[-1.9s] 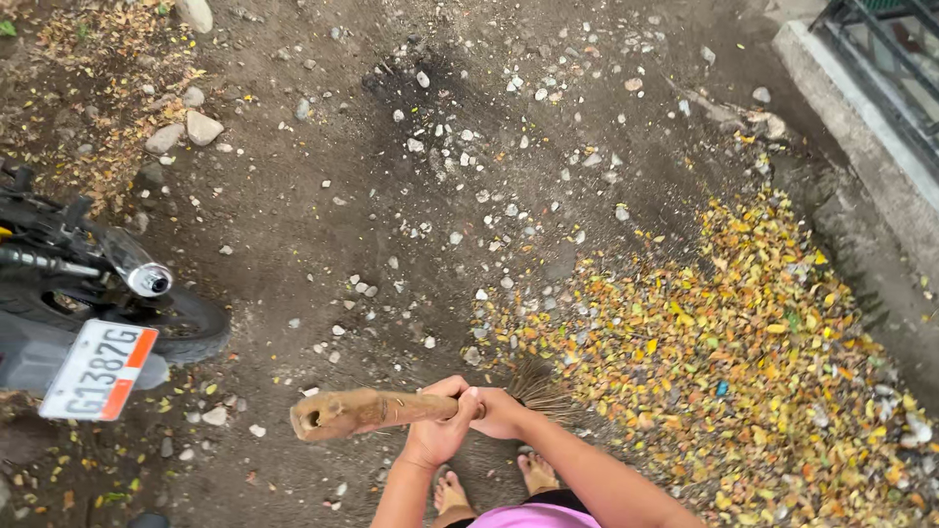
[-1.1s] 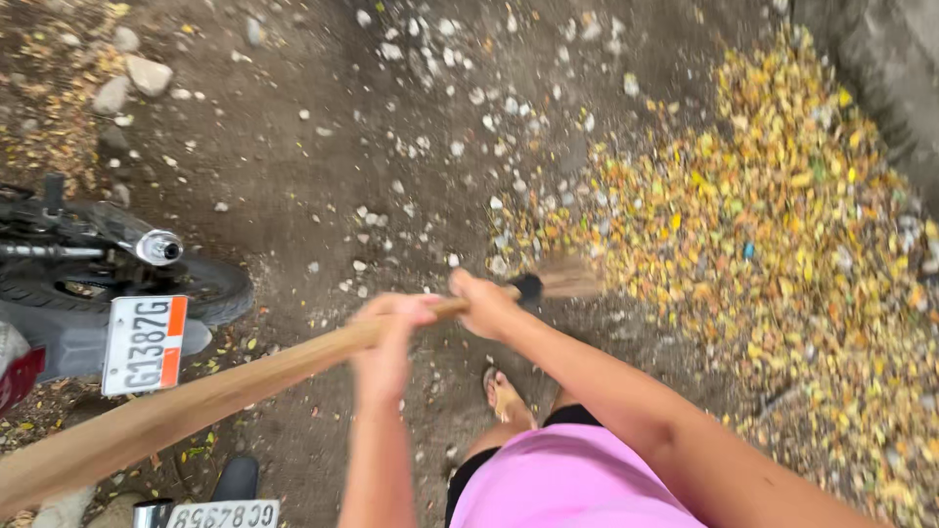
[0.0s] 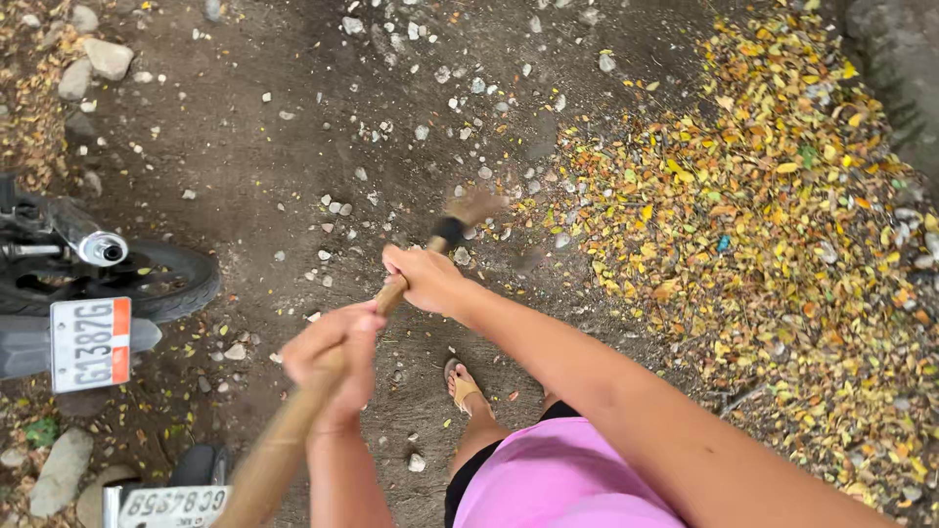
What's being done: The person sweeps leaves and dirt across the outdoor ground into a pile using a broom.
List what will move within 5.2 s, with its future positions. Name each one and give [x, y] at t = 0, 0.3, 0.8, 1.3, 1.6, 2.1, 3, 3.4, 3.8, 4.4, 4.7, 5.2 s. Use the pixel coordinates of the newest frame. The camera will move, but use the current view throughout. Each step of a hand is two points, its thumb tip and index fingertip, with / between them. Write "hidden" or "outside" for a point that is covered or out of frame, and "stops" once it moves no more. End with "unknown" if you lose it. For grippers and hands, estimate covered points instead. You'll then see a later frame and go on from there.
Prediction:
wooden-handled stick broom: [393, 289] [440, 305] [424, 297] [413, 341] [384, 374] [384, 464] [457, 479] [505, 471] [586, 393] [579, 243] [619, 289] [568, 210]
left hand: [368, 318]/[374, 320] [407, 308]/[418, 312] [406, 308]/[409, 303] [396, 351]/[399, 352] [359, 410]/[372, 409] [361, 525]/[374, 524] outside [449, 512]/[461, 520] [617, 424]/[617, 422] [614, 264]/[614, 263] [605, 274]/[613, 284] [592, 228]/[597, 225]
right hand: [402, 284]/[404, 270] [443, 299]/[447, 290] [416, 297]/[416, 289] [408, 339]/[407, 331] [383, 361]/[388, 353] [391, 430]/[391, 422] [440, 443]/[447, 435] [525, 442]/[518, 427] [561, 368]/[577, 360] [542, 235]/[555, 230] [623, 299]/[615, 288] [537, 208]/[547, 198]

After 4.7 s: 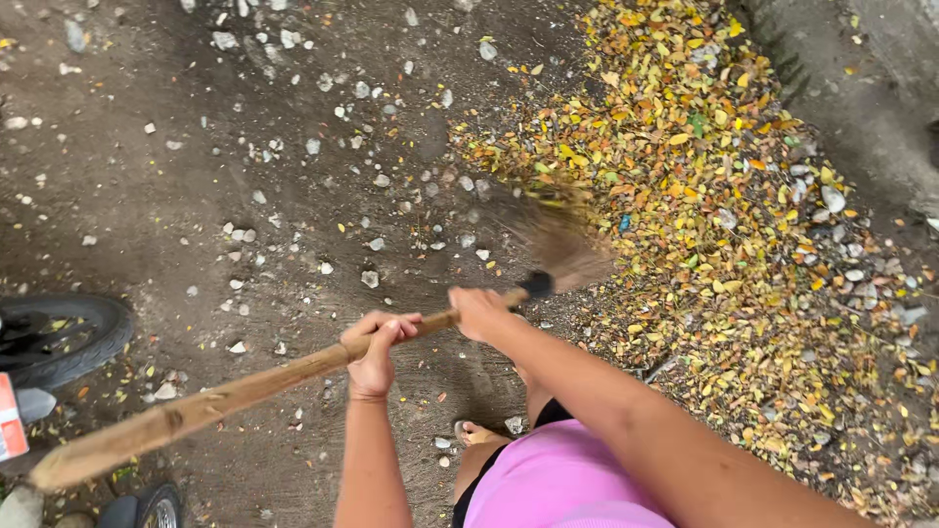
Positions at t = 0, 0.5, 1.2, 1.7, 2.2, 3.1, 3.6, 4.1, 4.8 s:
wooden-handled stick broom: [437, 321] [337, 266] [312, 192] [435, 199] [376, 230] [521, 213] [465, 114] [490, 99] [564, 7]
left hand: [393, 321]/[403, 329] [310, 305]/[313, 301] [269, 205]/[278, 204] [375, 184]/[388, 185] [345, 215]/[350, 222] [507, 196]/[514, 199] [458, 102]/[467, 106] [459, 38]/[468, 50] outside
right hand: [462, 322]/[455, 311] [341, 252]/[347, 241] [329, 191]/[339, 183] [465, 218]/[470, 203] [376, 240]/[389, 233] [523, 220]/[529, 214] [451, 125]/[467, 119] [505, 135]/[509, 125] [561, 61]/[565, 52]

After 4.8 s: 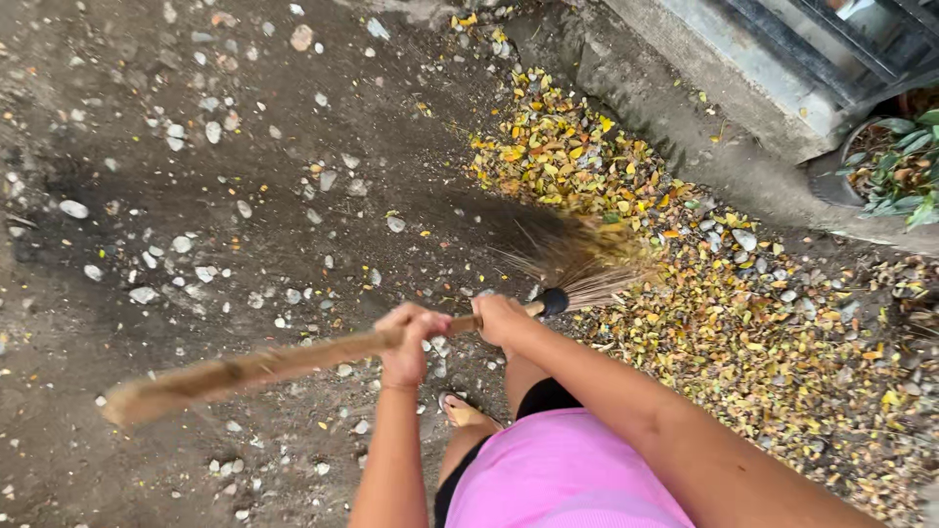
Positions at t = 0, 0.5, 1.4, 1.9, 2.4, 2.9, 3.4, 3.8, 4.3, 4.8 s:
wooden-handled stick broom: [461, 324] [339, 211] [276, 53] [314, 3] outside outside outside outside outside [536, 143]
left hand: [425, 316]/[434, 323] [310, 219]/[320, 225] outside/[221, 8] outside outside outside outside outside outside [516, 91]/[523, 100]
right hand: [475, 328]/[475, 317] [341, 214]/[352, 204] [303, 85]/[317, 77] [352, 47]/[355, 40] [393, 6]/outside outside outside outside outside [544, 177]/[549, 170]

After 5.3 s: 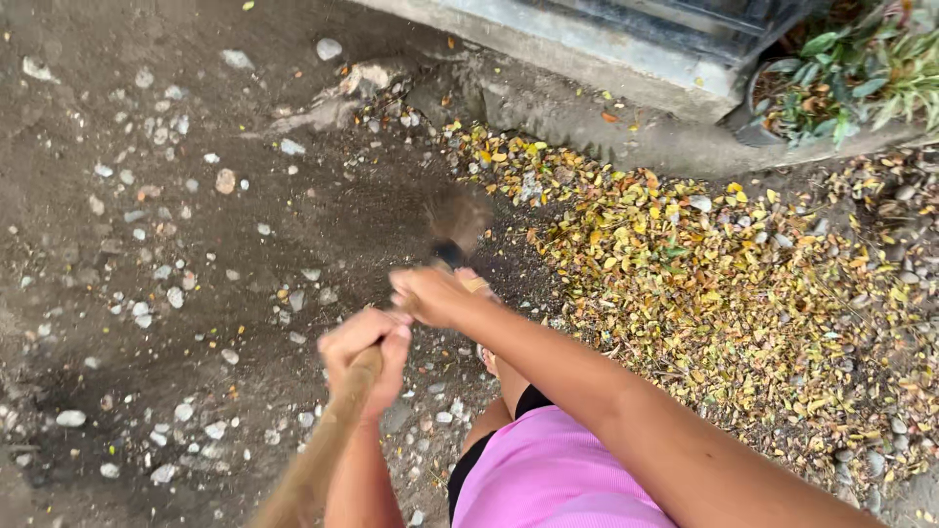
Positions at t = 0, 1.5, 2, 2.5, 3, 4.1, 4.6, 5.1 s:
wooden-handled stick broom: [398, 314] [459, 144] [468, 121] [486, 161] [439, 52] [454, 166] [494, 168] [524, 219]
left hand: [394, 323]/[400, 326] [464, 117]/[472, 120] [457, 60]/[468, 70] [470, 112]/[479, 120] [469, 22]/[471, 21] [445, 122]/[453, 120] [484, 137]/[495, 132] [528, 212]/[531, 209]
right hand: [397, 303]/[414, 294] [459, 160]/[465, 155] [465, 157]/[471, 151] [489, 188]/[486, 184] [427, 100]/[434, 92] [444, 189]/[446, 182] [481, 187]/[490, 185] [513, 228]/[516, 223]

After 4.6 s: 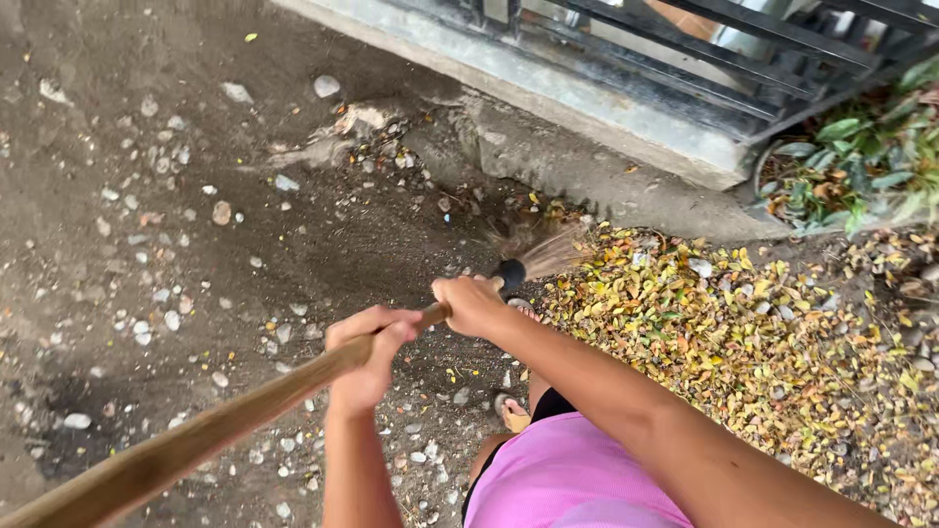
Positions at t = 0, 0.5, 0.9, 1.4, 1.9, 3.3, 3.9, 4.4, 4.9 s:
wooden-handled stick broom: [430, 315] [466, 353] [465, 437] [538, 452] [522, 431] [679, 310] [716, 318] [709, 270] [658, 387]
left hand: [399, 322]/[410, 318] [450, 382]/[454, 377] [474, 478]/[479, 477] [507, 492]/[518, 488] [540, 466]/[543, 461] [768, 347]/[765, 351] [753, 310]/[747, 314] [768, 232]/[753, 242] [769, 398]/[738, 379]
right hand: [431, 308]/[440, 305] [469, 336]/[472, 332] [459, 400]/[476, 395] [556, 420]/[555, 418] [516, 402]/[528, 397] [617, 291]/[638, 289] [693, 332]/[711, 320] [672, 296]/[692, 308] [604, 375]/[610, 387]

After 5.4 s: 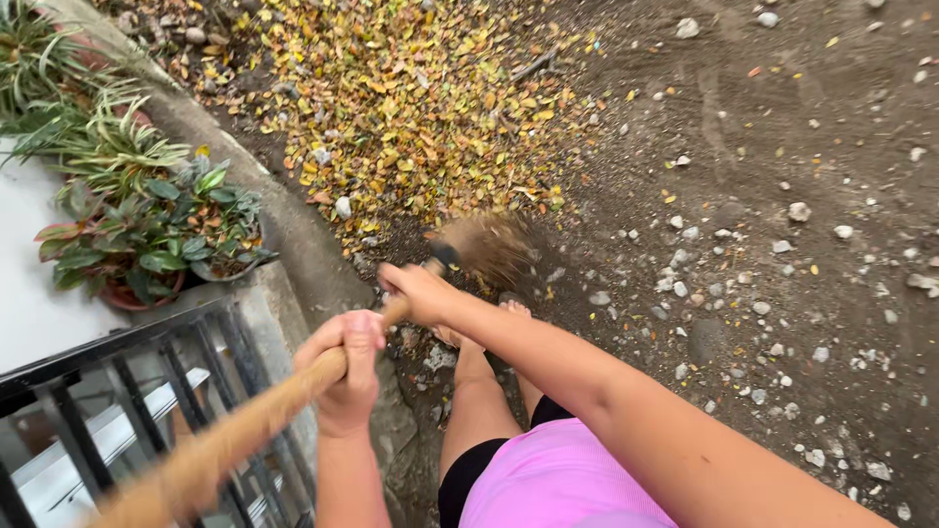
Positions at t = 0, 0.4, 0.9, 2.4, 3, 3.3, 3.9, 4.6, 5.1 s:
wooden-handled stick broom: [393, 311] [297, 311] [299, 245] [235, 229] [408, 215] [350, 194] [419, 181] [478, 156] [336, 60]
left hand: [362, 318]/[372, 331] [217, 376]/[234, 395] [249, 234]/[253, 258] [131, 242]/[139, 270] [368, 188]/[375, 217] [332, 199]/[332, 231] [402, 154]/[404, 182] [451, 105]/[451, 135] [272, 16]/[281, 55]
right hand: [393, 308]/[394, 290] [304, 289]/[313, 274] [313, 249]/[319, 233] [260, 225]/[267, 211] [412, 227]/[419, 209] [349, 206]/[346, 186] [410, 197]/[411, 178] [477, 179]/[478, 162] [351, 106]/[350, 81]

